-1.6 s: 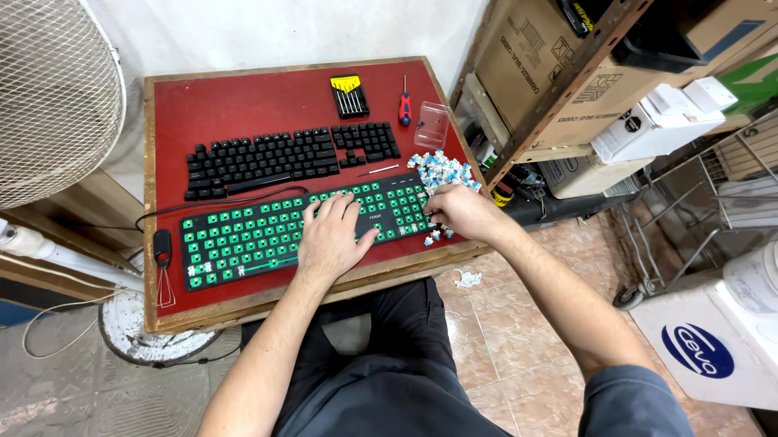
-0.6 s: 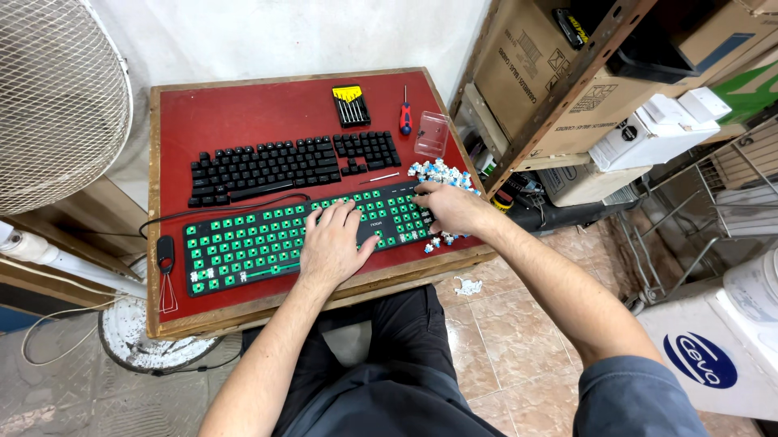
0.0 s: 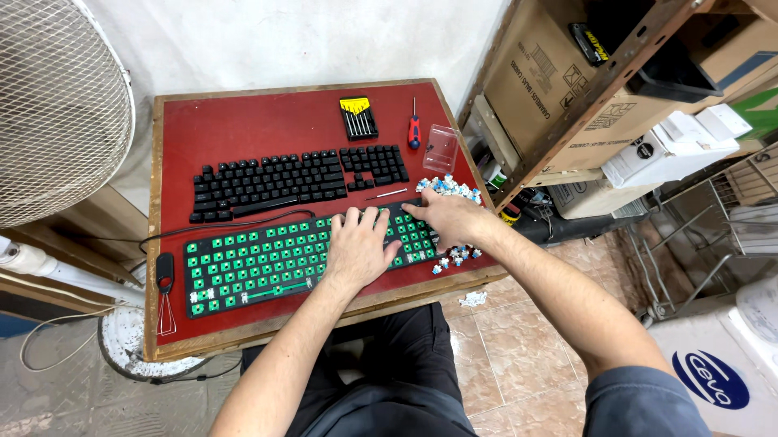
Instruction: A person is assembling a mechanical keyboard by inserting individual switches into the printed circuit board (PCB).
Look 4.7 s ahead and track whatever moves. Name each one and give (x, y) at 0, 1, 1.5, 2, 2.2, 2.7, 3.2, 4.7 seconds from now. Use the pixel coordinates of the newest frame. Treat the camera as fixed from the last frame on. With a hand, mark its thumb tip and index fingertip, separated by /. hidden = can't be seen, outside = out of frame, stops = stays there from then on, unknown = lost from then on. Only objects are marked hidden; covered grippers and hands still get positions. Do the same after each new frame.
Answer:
clear plastic case: (441, 148) (444, 148) (452, 145) (411, 171) (378, 186) (374, 181) (373, 178) hidden
left hand: (396, 244)/(385, 213) (398, 244)/(386, 212) (397, 246)/(387, 214) (372, 196)/(366, 180) (374, 203)/(358, 178) (379, 209)/(362, 175) (381, 207)/(363, 175) unknown
right hand: (440, 252)/(409, 208) (450, 151)/(463, 148) (463, 153)/(468, 151) (434, 177)/(437, 172) (401, 204)/(403, 195) (375, 205)/(367, 195) (373, 194)/(371, 195) (438, 201)/(437, 197)

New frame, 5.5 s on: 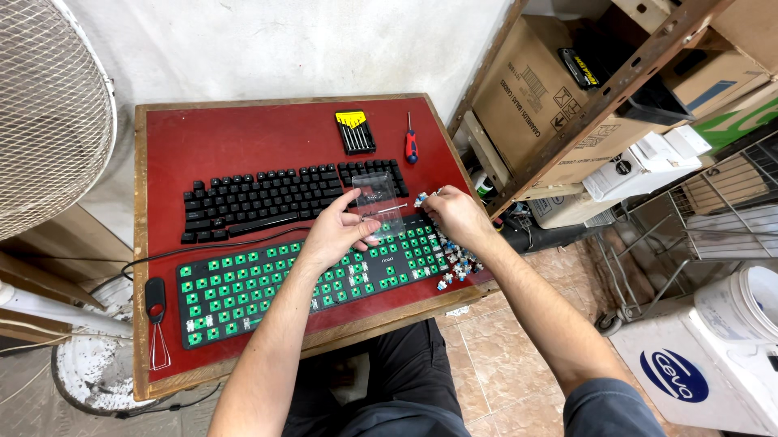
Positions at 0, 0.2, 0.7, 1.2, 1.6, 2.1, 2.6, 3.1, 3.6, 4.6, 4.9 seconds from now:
clear plastic case: (378, 202) (378, 203) (371, 200) (366, 201) (364, 202) (362, 201) (370, 200) (368, 200) (370, 201) (365, 200) (365, 197)
left hand: (379, 224)/(358, 191) (378, 224)/(359, 192) (381, 228)/(365, 194) (382, 230)/(368, 197) (383, 230)/(367, 196) (383, 229)/(367, 197) (365, 207)/(353, 193) stops
right hand: (431, 216)/(431, 212) (431, 213)/(429, 208) (369, 207)/(366, 201) (365, 210)/(366, 206) (371, 209)/(370, 203) (367, 208)/(370, 203) (407, 210)/(408, 207) (399, 223)/(400, 219) (399, 221)/(399, 220) (382, 216)/(384, 214) (387, 213)/(392, 212)

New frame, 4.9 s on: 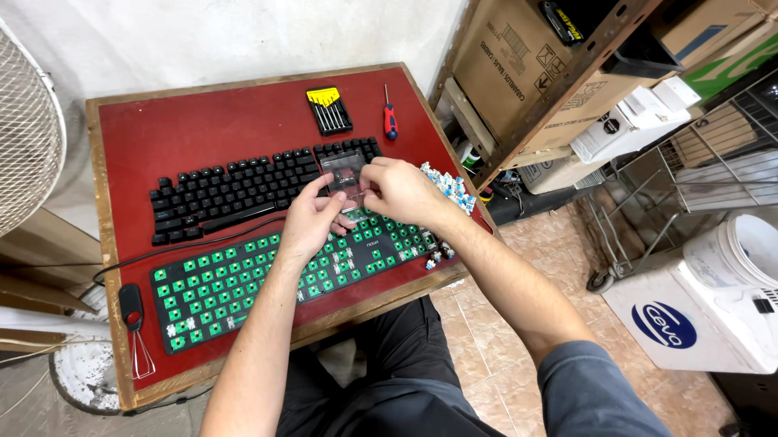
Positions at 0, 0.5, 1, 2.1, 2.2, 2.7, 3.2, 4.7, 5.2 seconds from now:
clear plastic case: (345, 180) (351, 184) (352, 185) (349, 182) (349, 181) (332, 173) (326, 177) (311, 168) (301, 172)
left hand: (342, 194)/(332, 177) (343, 195)/(332, 177) (344, 196)/(333, 178) (342, 192)/(331, 177) (341, 190)/(330, 176) (330, 183)/(325, 172) (316, 176)/(310, 169) (298, 172)/(291, 166) (287, 182)/(275, 170)
right hand: (369, 196)/(375, 194) (430, 239)/(426, 239) (431, 250)/(429, 246) (425, 229)/(422, 227) (404, 210)/(399, 208) (344, 195)/(344, 192) (357, 180)/(356, 174) (347, 215)/(347, 213) (343, 217)/(342, 217)

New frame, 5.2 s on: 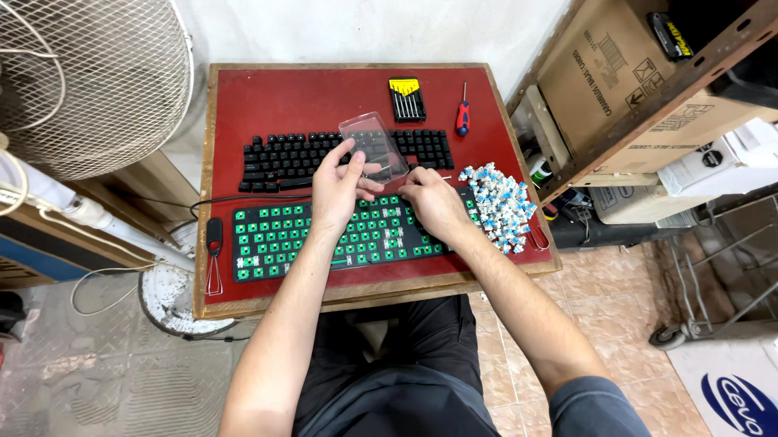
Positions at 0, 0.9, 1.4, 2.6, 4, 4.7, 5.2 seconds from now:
clear plastic case: (373, 148) (380, 215) (390, 212) (401, 208) (397, 211) stops
left hand: (360, 153)/(351, 143) (367, 218)/(365, 186) (375, 214)/(379, 209) (350, 195)/(346, 194) (379, 215)/(377, 212) (386, 208)/(381, 205) (307, 196)/(309, 193)
right hand: (402, 198)/(401, 198) (392, 210)/(395, 189) (397, 211)/(414, 179) (408, 208)/(431, 181) (405, 209)/(427, 181) stops

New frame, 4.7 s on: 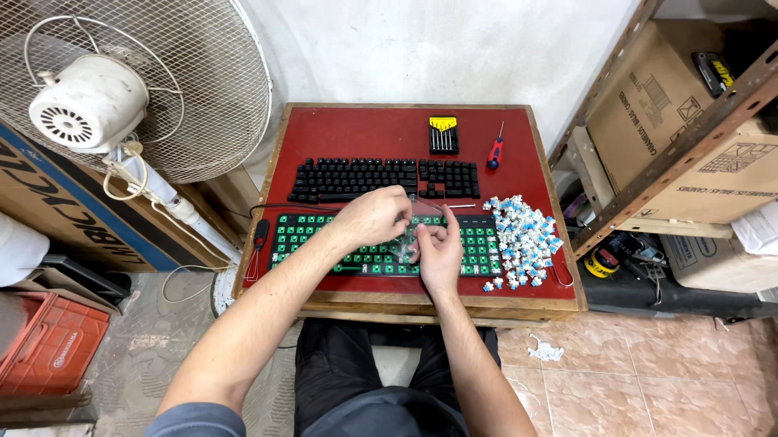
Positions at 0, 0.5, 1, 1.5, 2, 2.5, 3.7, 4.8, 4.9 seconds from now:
left hand: (405, 225)/(401, 222) (340, 209)/(342, 208) (333, 216)/(331, 217) (332, 218)/(333, 220) (386, 223)/(390, 220) (385, 230)/(387, 229) (393, 225)/(394, 224) (337, 212)/(336, 210) (317, 213)/(319, 210)

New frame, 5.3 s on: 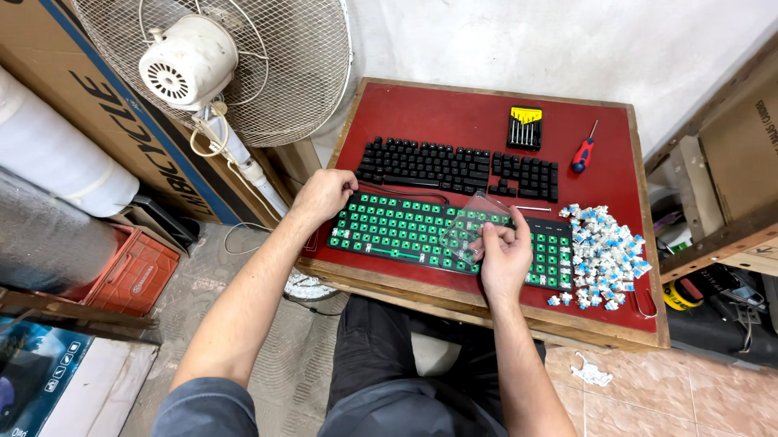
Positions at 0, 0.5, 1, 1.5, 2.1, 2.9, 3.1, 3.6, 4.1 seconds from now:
left hand: (350, 193)/(353, 190) (352, 192)/(353, 191) (350, 195)/(352, 195) (418, 206)/(422, 202) (444, 229)/(451, 226) (452, 224)/(450, 223) (451, 219)/(452, 217) (378, 218)/(384, 214) (331, 241)/(334, 236)

